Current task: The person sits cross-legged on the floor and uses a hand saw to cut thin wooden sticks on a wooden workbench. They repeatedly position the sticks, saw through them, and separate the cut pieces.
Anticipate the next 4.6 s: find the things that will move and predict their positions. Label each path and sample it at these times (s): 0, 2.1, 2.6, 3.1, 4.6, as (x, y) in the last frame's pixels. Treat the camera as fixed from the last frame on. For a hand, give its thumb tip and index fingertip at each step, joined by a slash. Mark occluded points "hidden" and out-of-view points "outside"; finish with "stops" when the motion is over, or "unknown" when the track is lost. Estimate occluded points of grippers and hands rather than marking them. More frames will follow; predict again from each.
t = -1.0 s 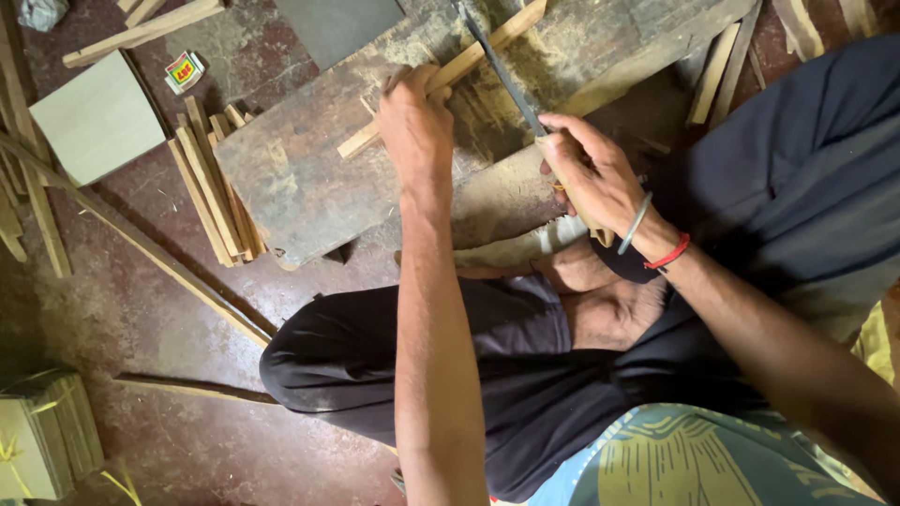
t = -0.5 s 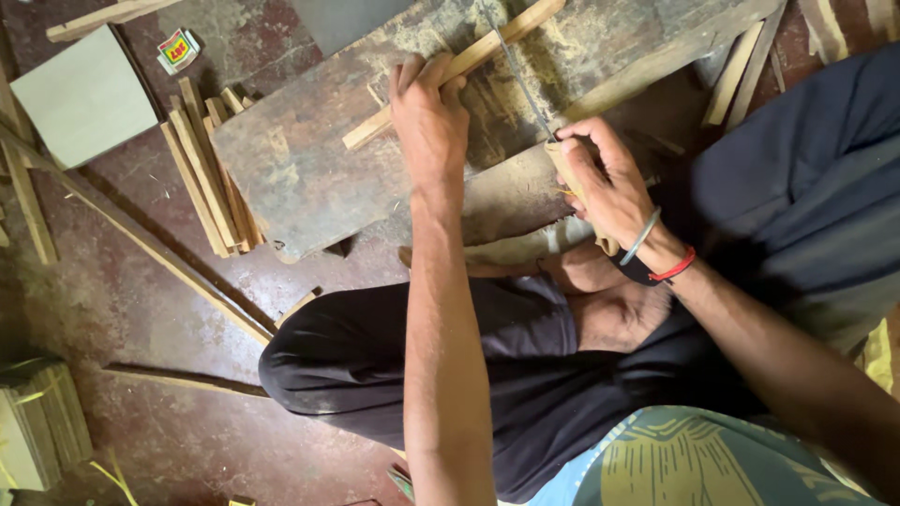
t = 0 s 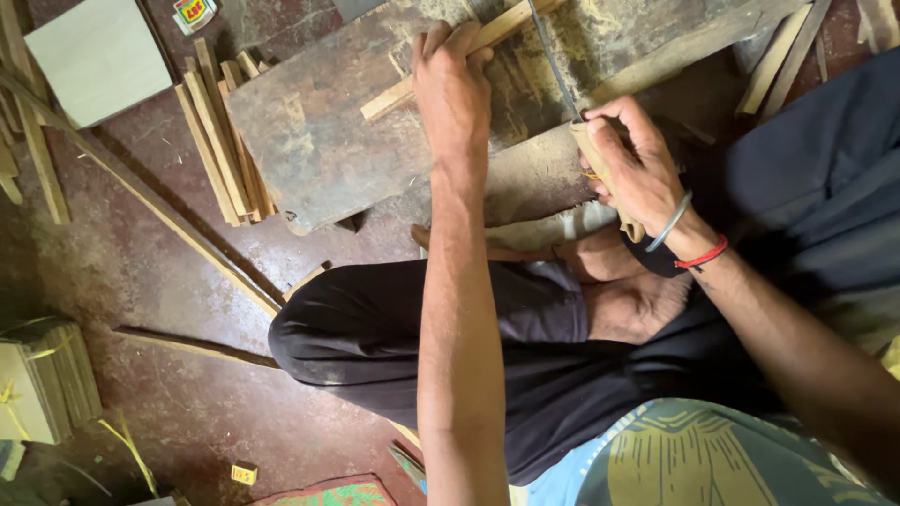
hand saw with wooden handle: (575, 118) hidden hidden (621, 50) (584, 95)
short wooden stick: (443, 60) (432, 67) (430, 69) (445, 73) (446, 84)
long wooden stick with slanted tip: (481, 41) (483, 36) (481, 38) (488, 53) (492, 59)
left hand: (484, 52)/(476, 28) (470, 40)/(464, 15) (472, 42)/(464, 16) (480, 61)/(476, 34) (486, 70)/(483, 42)

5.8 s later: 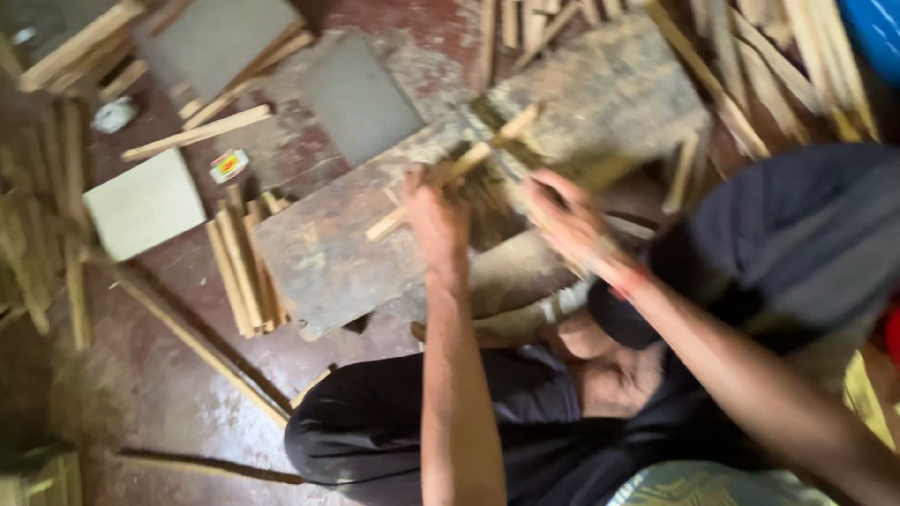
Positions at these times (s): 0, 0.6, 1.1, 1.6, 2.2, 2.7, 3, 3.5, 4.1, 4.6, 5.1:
hand saw with wooden handle: (520, 183) (497, 156) (523, 191) (511, 180) (553, 219) (542, 213) (538, 211) (519, 179) (512, 178) (533, 223) (552, 201)
short wooden stick: (427, 193) (418, 189) (422, 198) (425, 194) (438, 210) (407, 205) stops
long wooden stick with slanted tip: (461, 167) (453, 166) (460, 174) (459, 177) (470, 197) (477, 191) (473, 194) (474, 179) (474, 189) (472, 189) (463, 187)
left hand: (451, 185)/(454, 169) (455, 192)/(455, 170) (456, 186)/(455, 164) (447, 193)/(449, 170) (462, 198)/(460, 184) (491, 193)/(481, 176) (485, 190)/(482, 177) (488, 206)/(477, 179) (492, 214)/(489, 184) (470, 200)/(462, 168) (475, 192)/(472, 176)
right hand: (528, 191)/(525, 194) (523, 189)/(520, 195) (523, 184)/(518, 191) (518, 193)/(513, 191) (574, 248)/(566, 224) (567, 237)/(557, 220) (556, 236)/(551, 220) (541, 218)/(548, 224) (538, 214)/(541, 227) (529, 237)/(531, 243) (566, 241)/(572, 232)

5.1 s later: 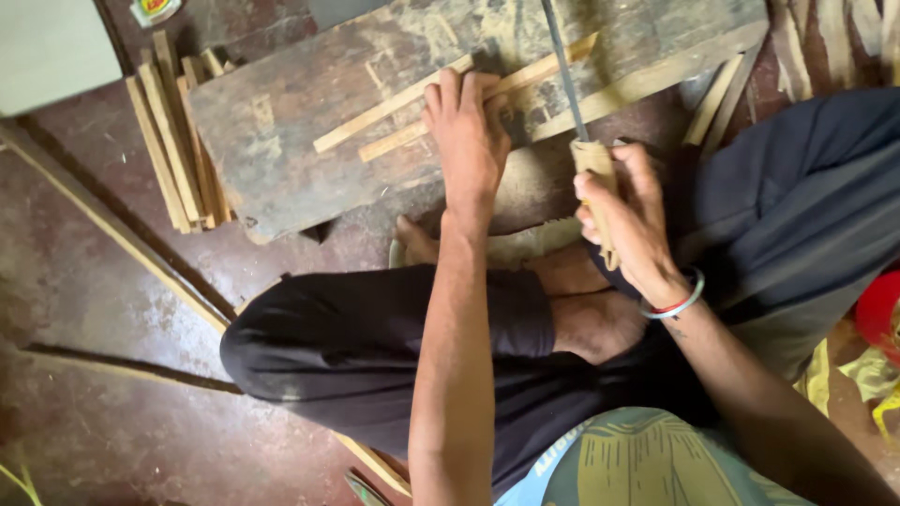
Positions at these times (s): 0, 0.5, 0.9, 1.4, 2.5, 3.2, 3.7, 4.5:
hand saw with wooden handle: (582, 135) (560, 139) (563, 146) (564, 163) (553, 99) (557, 81) (568, 133) (531, 109)
long wooden stick with slanted tip: (478, 98) (488, 102) (491, 102) (488, 106) (498, 106) (490, 101) (510, 118) (460, 117)
left hand: (492, 109)/(492, 85) (507, 104)/(501, 87) (507, 105)/(501, 89) (508, 105)/(500, 93) (509, 127)/(500, 101) (513, 136)/(490, 88) (495, 137)/(487, 100) (486, 141)/(459, 95)
right hand: (588, 186)/(596, 177) (579, 174)/(573, 169) (582, 178)/(575, 178) (582, 187)/(578, 194) (564, 150)/(570, 167) (572, 132)/(574, 149) (562, 150)/(566, 173) (556, 166)/(561, 184)

